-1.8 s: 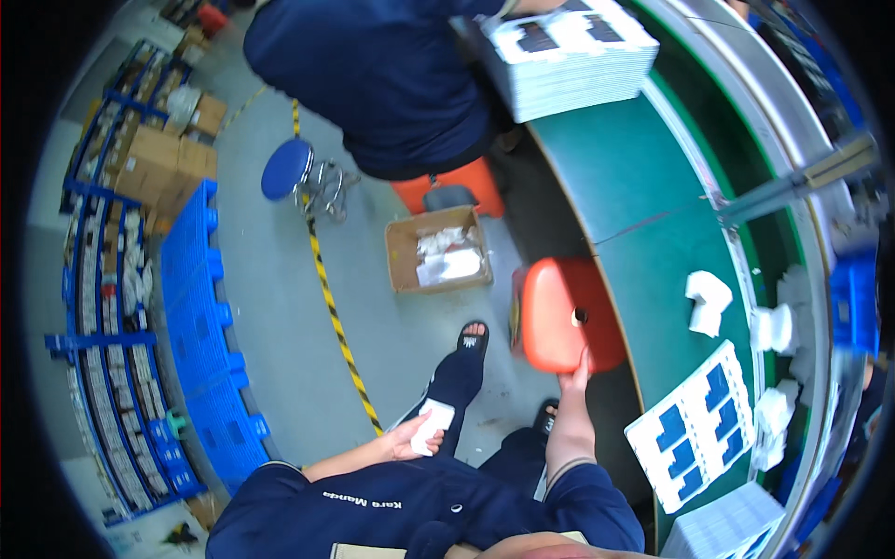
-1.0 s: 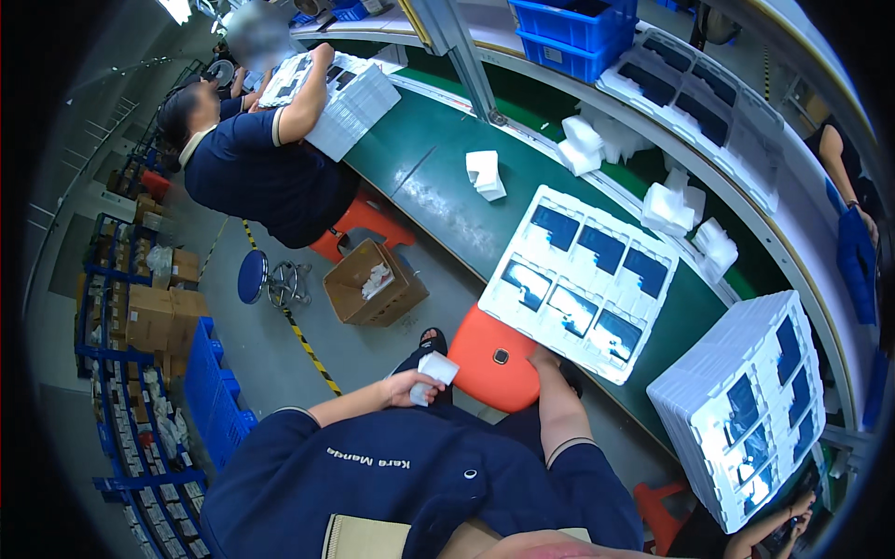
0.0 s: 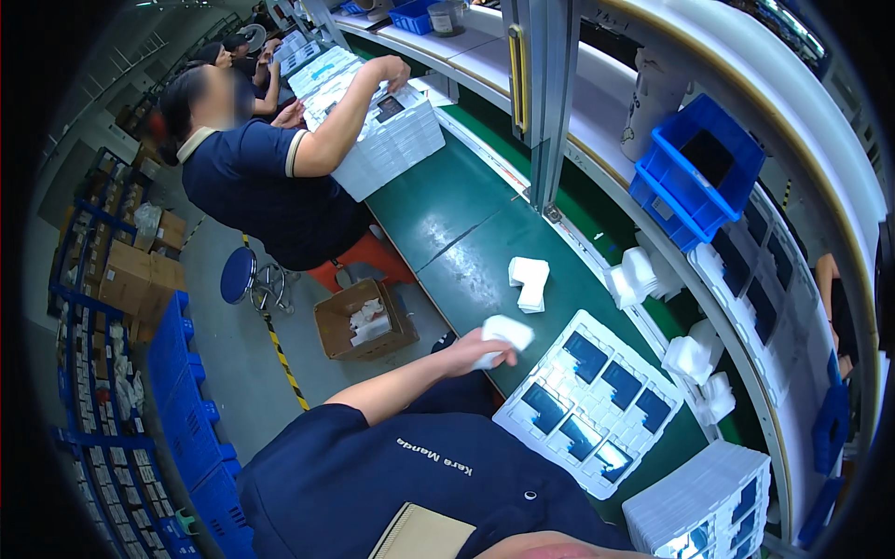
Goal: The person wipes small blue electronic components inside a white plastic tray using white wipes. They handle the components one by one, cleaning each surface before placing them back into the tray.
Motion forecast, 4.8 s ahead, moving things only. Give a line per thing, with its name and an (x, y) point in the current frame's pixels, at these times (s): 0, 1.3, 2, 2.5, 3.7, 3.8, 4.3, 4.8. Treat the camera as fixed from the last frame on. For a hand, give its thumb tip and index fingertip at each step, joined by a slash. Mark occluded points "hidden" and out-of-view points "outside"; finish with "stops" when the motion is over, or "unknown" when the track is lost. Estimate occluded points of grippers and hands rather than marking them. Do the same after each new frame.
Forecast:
stack of white wipes: (502, 338) (552, 328) (561, 406) (567, 411) (536, 420) (537, 421) (547, 364) (564, 397)
blue electronic component: (580, 433) (580, 433) (580, 433) (580, 433) (556, 440) (555, 439) (574, 415) (564, 428)
thin white sheet: hidden hidden hidden (607, 422) (579, 416) (579, 416) hidden hidden
left hand: (509, 348)/(519, 345) (557, 336)/(567, 324) (564, 418)/(574, 409) (553, 414)/(570, 393) (532, 431)/(532, 418) (534, 434)/(536, 423) (549, 375)/(556, 363) (563, 411)/(571, 401)
right hand: (545, 443)/(563, 434) (610, 490)/(623, 471) (576, 429)/(598, 410) (614, 441)/(622, 437) (557, 456)/(572, 445) (546, 459)/(553, 449) (567, 439)/(577, 415) (572, 421)/(596, 398)

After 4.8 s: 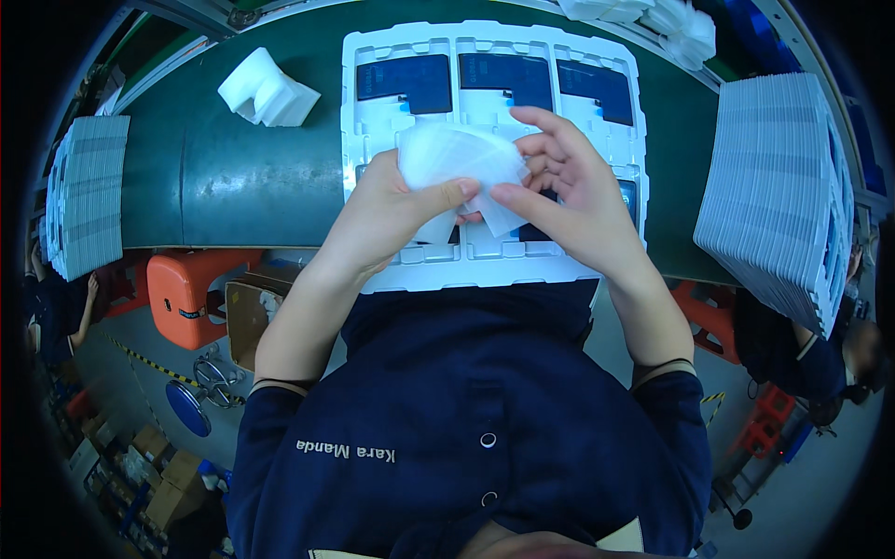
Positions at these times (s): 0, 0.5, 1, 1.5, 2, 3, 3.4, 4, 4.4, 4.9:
stack of white wipes: (456, 165) (483, 73) (472, 120) (462, 162) (457, 134) (502, 76) (580, 117) (553, 171) (560, 172) (559, 112)
blue electronic component: (514, 209) (522, 241) stops
blue electronic component: (505, 75) (505, 75) (524, 124) (522, 191) (520, 168) (532, 140) stops
blue electronic component: (594, 87) (594, 87) (594, 87) (594, 87) (594, 87) (594, 87) (594, 87) (623, 192) (606, 211) (615, 161)
thin white sheet: hidden (530, 56) (526, 82) (508, 112) (503, 99) hidden hidden hidden hidden hidden
thin white sheet: hidden hidden hidden hidden hidden (546, 123) (643, 86) (592, 122) (590, 123) (612, 111)
left hand: (476, 185)/(476, 160) (481, 91)/(468, 54) (469, 138)/(464, 117) (476, 192)/(472, 169) (481, 163)/(486, 131) (521, 92)/(526, 97) (569, 135)/(552, 98) (544, 170)/(562, 161) (549, 185)/(562, 174) (578, 144)/(578, 120)
right hand: (509, 186)/(509, 120) (571, 67)/(571, 58) (564, 86)/(563, 80) (536, 115)/(540, 87) (535, 200)/(516, 148) (566, 119)/(562, 67) (664, 99)/(661, 90) (619, 124)/(627, 106) (613, 128)/(626, 99) (620, 201)/(631, 153)

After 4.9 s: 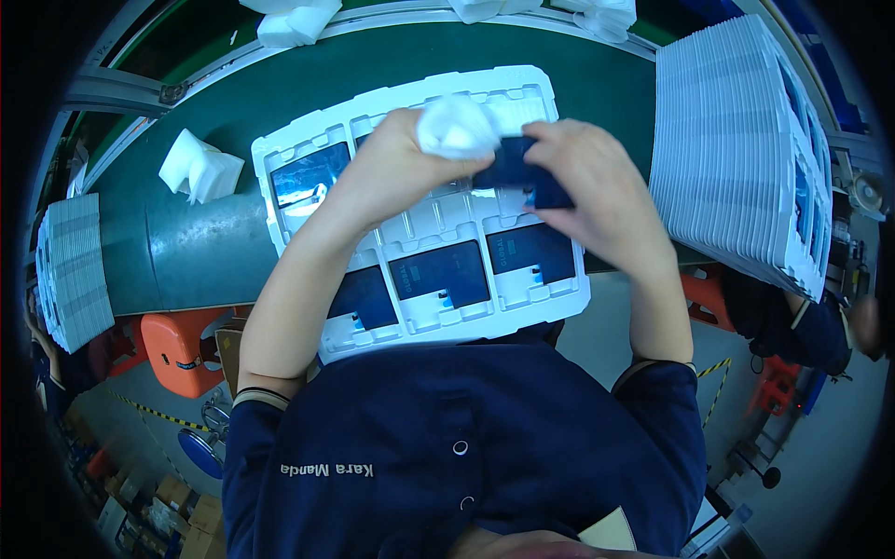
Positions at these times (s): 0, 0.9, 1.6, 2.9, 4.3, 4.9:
stack of white wipes: (457, 129) (407, 83) (478, 135) (482, 356) (277, 249) (292, 216)
blue electronic component: (520, 168) (495, 122) (507, 83) stops
blue electronic component: (531, 253) (531, 253) (531, 253) (534, 344) (520, 227) (534, 190)
thin white sheet: hidden hidden (521, 177) (527, 234) hidden hidden
left hand: (480, 158)/(482, 130) (408, 86)/(429, 95) (507, 180)/(499, 147) (462, 353)/(473, 345) (307, 231)/(297, 217) (301, 230)/(322, 224)
right hand: (543, 204)/(538, 154) (517, 143)/(501, 101) (552, 190)/(562, 135) (555, 231)/(567, 207) (543, 263)/(524, 227) (553, 219)/(539, 188)

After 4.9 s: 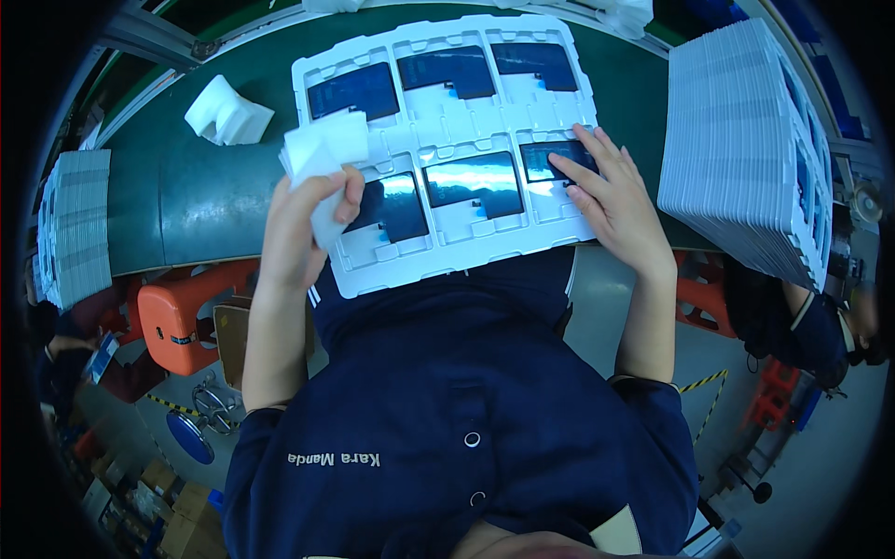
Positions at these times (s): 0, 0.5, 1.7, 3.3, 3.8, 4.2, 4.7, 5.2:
stack of white wipes: (324, 158) (313, 142) (318, 157) (283, 161) (337, 131) (334, 129) (373, 215) (379, 221)
white plastic tray: (807, 154) (807, 154) (809, 182) (451, 138) (449, 137) (444, 136) stops
blue electronic component: hidden hidden hidden (362, 214) (386, 206) (375, 206) (338, 201) (338, 201)
left hand: (333, 171)/(353, 170) (335, 150)/(347, 161) (341, 162)/(351, 165) (291, 161)/(300, 153) (329, 149)/(317, 128) (324, 149)/(314, 125) (398, 232)/(404, 211) (418, 257)/(394, 184)
right hand: (574, 189)/(561, 159) (832, 299)/(825, 296) (855, 253)/(846, 262) (635, 181)/(643, 145) (610, 197)/(645, 176) (577, 211)/(598, 183) (422, 233)/(422, 147) (392, 223)/(397, 142)

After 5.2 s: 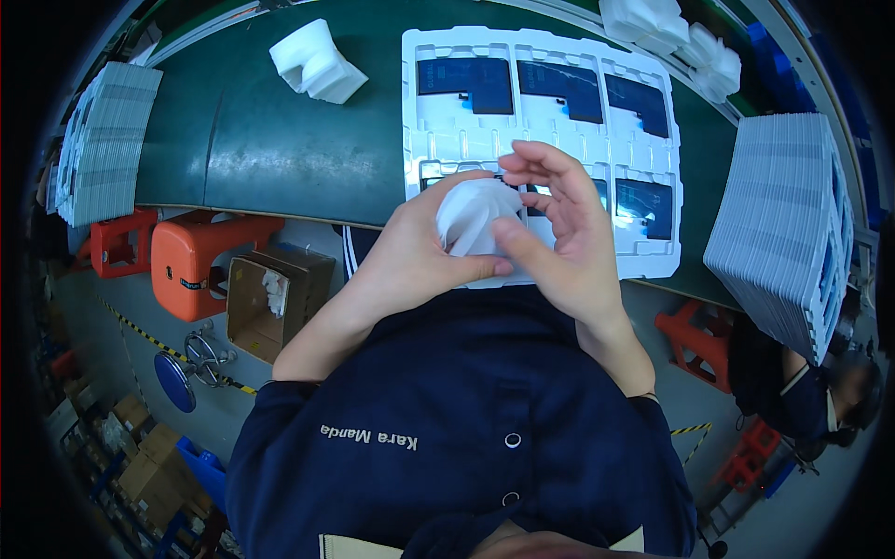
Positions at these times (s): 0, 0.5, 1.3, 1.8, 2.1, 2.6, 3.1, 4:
stack of white wipes: (478, 218) (463, 225) (565, 180) (451, 208) (490, 316) (441, 263) (395, 199) (361, 255)
blue electronic component: (459, 190) (459, 190) (459, 190) (459, 190) (459, 190) (459, 190) (451, 224) (438, 278)
thin white sheet: hidden hidden hidden hidden hidden hidden (483, 189) (465, 208)
left hand: (507, 262)/(493, 185) (444, 244)/(471, 176) (472, 262)/(474, 123) (481, 246)/(451, 108) (513, 303)/(539, 199) (483, 252)/(506, 217) (422, 169)/(426, 159) (404, 294)/(389, 257)
right hand: (497, 225)/(519, 148) (508, 231)/(499, 178) (526, 212)/(516, 168) (497, 246)/(508, 210) (527, 291)/(538, 271) (490, 243)/(480, 214) (493, 205)/(495, 197) (493, 213)/(496, 189)

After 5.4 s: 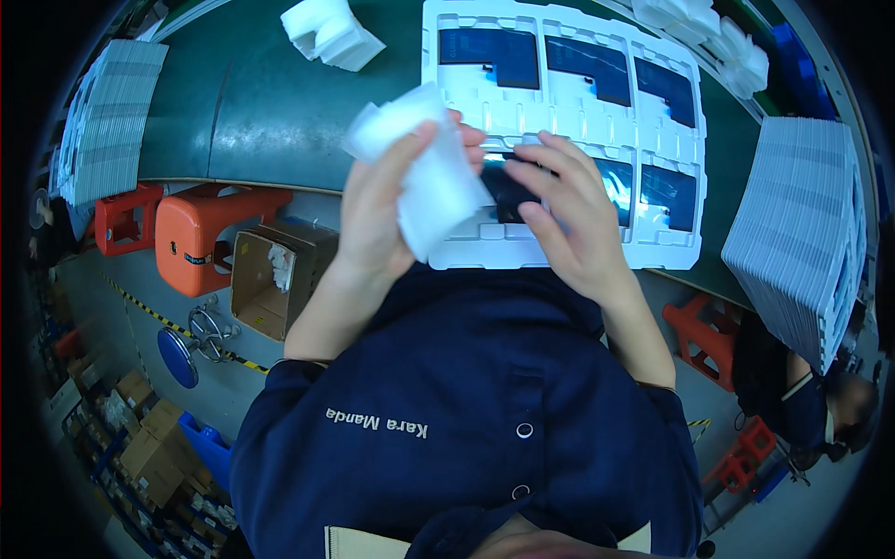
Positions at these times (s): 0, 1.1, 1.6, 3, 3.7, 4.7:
stack of white wipes: (424, 165) (561, 205) (507, 244) (523, 233) (471, 152) (589, 170)
blue electronic component: (506, 189) (501, 164) stops
blue electronic component: (614, 186) (614, 186) (608, 256) (573, 253) (588, 188) (514, 165)
thin white sheet: hidden (677, 202) (592, 192) (590, 184) hidden hidden
left hand: (420, 125)/(450, 115) (539, 215)/(549, 157) (542, 267)/(529, 231) (539, 259)/(526, 233) (511, 166)/(517, 156) (614, 152)/(630, 138)
right hand: (510, 218)/(511, 174) (682, 202)/(693, 188) (621, 177)/(624, 163) (584, 285)/(583, 260) (609, 225)/(594, 182) (631, 211)/(635, 163)

